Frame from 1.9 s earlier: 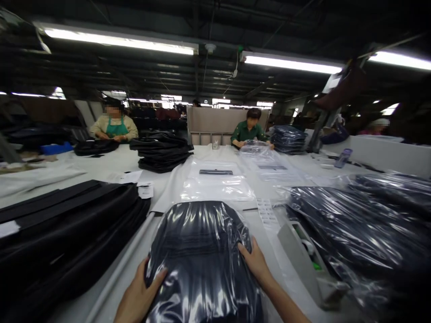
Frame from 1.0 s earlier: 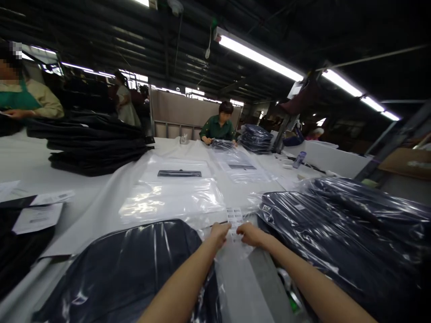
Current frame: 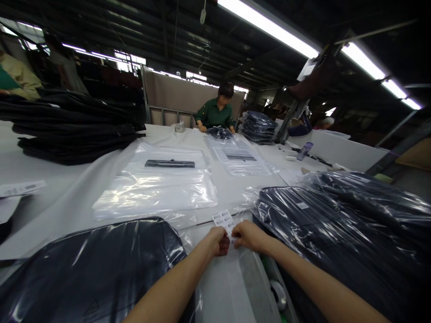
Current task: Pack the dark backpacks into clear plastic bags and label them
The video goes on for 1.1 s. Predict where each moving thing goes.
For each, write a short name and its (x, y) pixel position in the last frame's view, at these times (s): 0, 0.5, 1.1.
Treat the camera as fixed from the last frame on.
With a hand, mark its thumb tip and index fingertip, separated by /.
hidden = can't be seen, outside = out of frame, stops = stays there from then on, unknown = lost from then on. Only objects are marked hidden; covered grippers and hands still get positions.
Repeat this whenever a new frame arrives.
dark backpack in clear plastic bag: (98, 281) (98, 281) outside
sheet of white labels: (226, 225) (227, 227) (182, 259)
small white sticker: hidden (233, 218) (79, 294)
left hand: (229, 229)/(231, 236) (222, 222)/(223, 226) outside
right hand: (236, 245)/(235, 242) (231, 222)/(231, 225) (84, 290)/(88, 293)

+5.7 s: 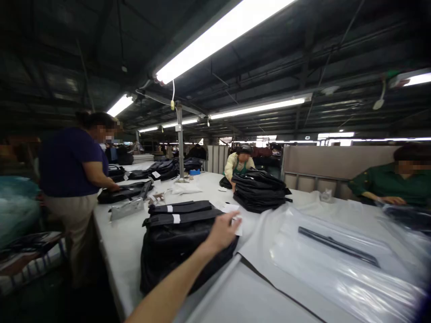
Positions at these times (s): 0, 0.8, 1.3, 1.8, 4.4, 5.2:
black backpack with white-wrapped straps: (185, 229) (193, 229) (188, 227) outside outside (312, 313)
bunch of paper hang tags: (229, 208) (229, 208) (230, 197) (304, 241) (310, 274) (296, 292)
left hand: (229, 211)/(227, 217) (175, 208)/(170, 205) unknown

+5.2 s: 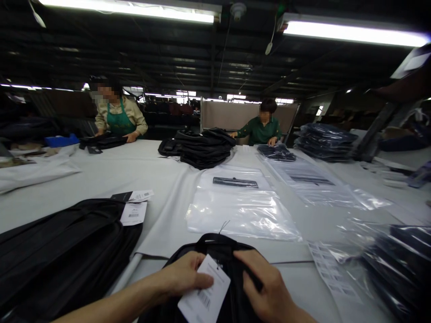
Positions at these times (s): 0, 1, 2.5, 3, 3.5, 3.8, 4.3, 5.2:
black backpack with white-wrapped straps: (222, 292) (215, 283) hidden hidden (211, 278) (220, 317) (225, 299) (219, 295)
bunch of paper hang tags: (205, 292) (250, 277) hidden hidden (238, 257) (233, 259) (225, 263) (238, 277)
left hand: (213, 284)/(219, 277) (209, 253)/(215, 245) unknown
right hand: (244, 267)/(234, 247) (239, 253)/(231, 247) unknown

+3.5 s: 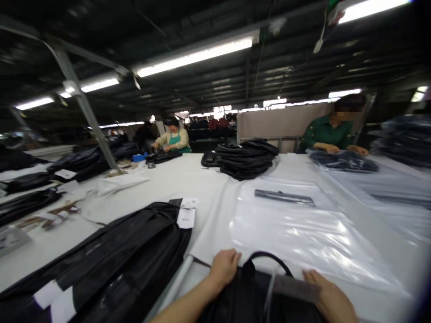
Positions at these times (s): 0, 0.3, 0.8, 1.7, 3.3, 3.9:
black backpack with white-wrapped straps: (259, 303) outside outside outside outside outside
bunch of paper hang tags: (293, 289) (287, 289) (278, 290) (298, 314) (297, 314) (267, 311)
left hand: (238, 253)/(237, 263) (240, 250)/(239, 253) (271, 293)/(278, 300) outside (282, 290)/(283, 291) (264, 295)/(264, 289)

